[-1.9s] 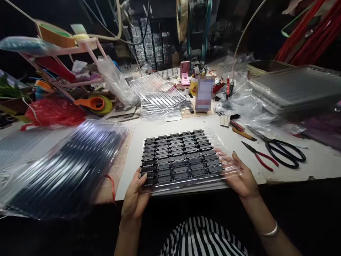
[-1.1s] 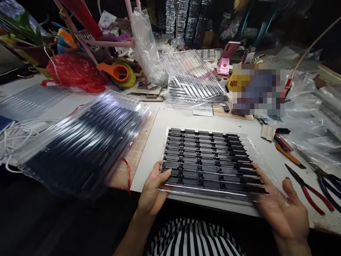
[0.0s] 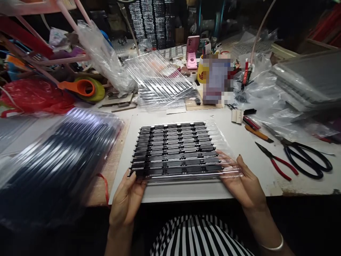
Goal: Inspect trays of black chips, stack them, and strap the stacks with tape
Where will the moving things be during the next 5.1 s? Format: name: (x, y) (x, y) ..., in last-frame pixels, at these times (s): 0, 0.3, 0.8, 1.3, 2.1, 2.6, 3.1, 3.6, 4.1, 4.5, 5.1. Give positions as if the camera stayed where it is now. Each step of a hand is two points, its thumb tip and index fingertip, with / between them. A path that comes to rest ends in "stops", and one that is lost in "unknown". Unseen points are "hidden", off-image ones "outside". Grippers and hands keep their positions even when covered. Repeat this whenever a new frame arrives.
clear tray of black chips: (181, 151) (185, 151) (184, 150) (177, 149) (183, 149) (178, 148) (178, 148) (179, 148) (184, 148) (181, 147) (182, 164)
left hand: (136, 171)/(133, 158) (137, 172)/(136, 158) (136, 174)/(138, 160) (133, 170)/(134, 157) (130, 173)/(141, 165) (130, 174)/(139, 165) (130, 175)/(138, 165) (130, 175)/(136, 170) (131, 173)/(139, 172) (130, 175)/(138, 173) (133, 195)/(130, 180)
right hand: (236, 154)/(218, 150) (241, 156)/(221, 150) (239, 155)/(221, 150) (238, 154)/(220, 150) (239, 157)/(225, 151) (240, 156)/(226, 151) (246, 156)/(226, 152) (252, 157)/(229, 161) (252, 159)/(230, 162) (249, 161)/(229, 163) (228, 217)/(221, 224)

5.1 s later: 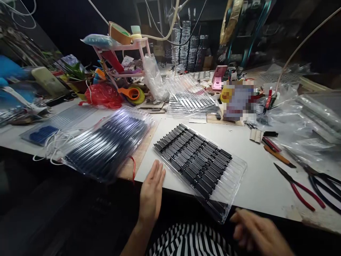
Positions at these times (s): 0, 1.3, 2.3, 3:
clear tray of black chips: (198, 166) (198, 166) (193, 162) (199, 152)
left hand: (159, 172)/(158, 161) (152, 148)/(145, 138) unknown
right hand: (236, 213)/(229, 223) (261, 170)/(254, 164) (246, 166)/(240, 159) (260, 157)/(252, 149)

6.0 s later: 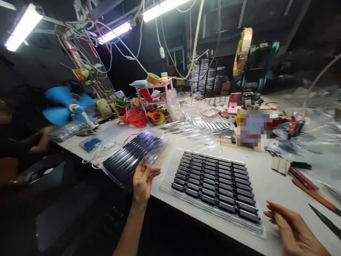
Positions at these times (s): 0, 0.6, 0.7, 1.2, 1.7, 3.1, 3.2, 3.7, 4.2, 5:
clear tray of black chips: (212, 185) (212, 185) (212, 185) (212, 185) (212, 185) (204, 179) (204, 179) (210, 198) (213, 222) (206, 192)
empty clear plastic tray: (136, 153) (164, 141) (168, 139) (211, 175) (210, 174) (207, 176) (206, 176) (212, 194) (217, 219) (207, 188)
right hand: (274, 212)/(270, 204) (215, 191)/(205, 185) (238, 184)/(235, 170) (256, 186)/(265, 179) (252, 179)/(257, 175) (255, 190)/(246, 174) (256, 191)/(246, 174) (274, 215)/(250, 189) (299, 245)/(278, 216) (258, 199)/(256, 190)

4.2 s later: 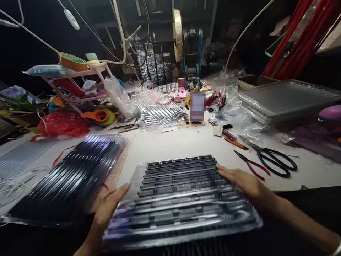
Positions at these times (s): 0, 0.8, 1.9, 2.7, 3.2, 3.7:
clear tray of black chips: (181, 199) (172, 176) (173, 166) stops
empty clear plastic tray: (181, 197) (172, 173) (198, 127) (216, 115) (188, 141) (166, 129)
left hand: (121, 198)/(129, 183) (129, 174)/(127, 170) (115, 171)/(119, 165) (148, 168)/(143, 156) (141, 145)/(147, 142) (119, 157)/(122, 152)
right hand: (231, 182)/(219, 170) (208, 163)/(206, 156) (230, 146)/(226, 139) (238, 152)/(234, 147) (231, 148)/(231, 136) (211, 150)/(210, 136)

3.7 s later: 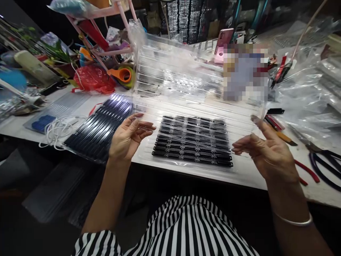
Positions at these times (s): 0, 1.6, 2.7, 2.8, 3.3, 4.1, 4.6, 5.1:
clear tray of black chips: (192, 142) (192, 142) (186, 141) (186, 143) (193, 171) (191, 145) (190, 143) (187, 146)
empty clear plastic tray: (198, 96) (191, 139) (187, 138) (186, 141) (193, 169) (192, 144) (190, 142) (188, 144)
left hand: (140, 119)/(143, 114) (151, 128)/(151, 129) (164, 137)/(164, 126) (150, 142)/(154, 132) (144, 166)/(149, 155) (156, 120)/(152, 127) (188, 143)/(182, 122) (169, 132)/(169, 123)
right hand: (252, 135)/(252, 117) (238, 157)/(233, 154) (204, 139)/(206, 124) (220, 146)/(218, 133) (251, 185)/(239, 170) (226, 133)/(232, 139) (202, 157)/(195, 139) (210, 148)/(207, 135)

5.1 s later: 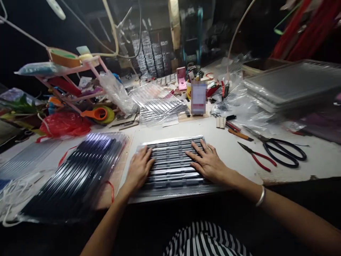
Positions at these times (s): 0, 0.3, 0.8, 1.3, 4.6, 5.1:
clear tray of black chips: (172, 167) (180, 171) (230, 192) (331, 240) hidden hidden
empty clear plastic tray: (172, 166) (180, 169) (231, 191) (334, 240) hidden hidden
clear tray of black chips: (77, 176) (77, 176) hidden hidden (48, 194) (58, 212)
right hand: (191, 163)/(186, 152) (212, 179)/(205, 166) (304, 231)/(285, 215) outside (95, 150)/(102, 143) (106, 172)/(119, 169)

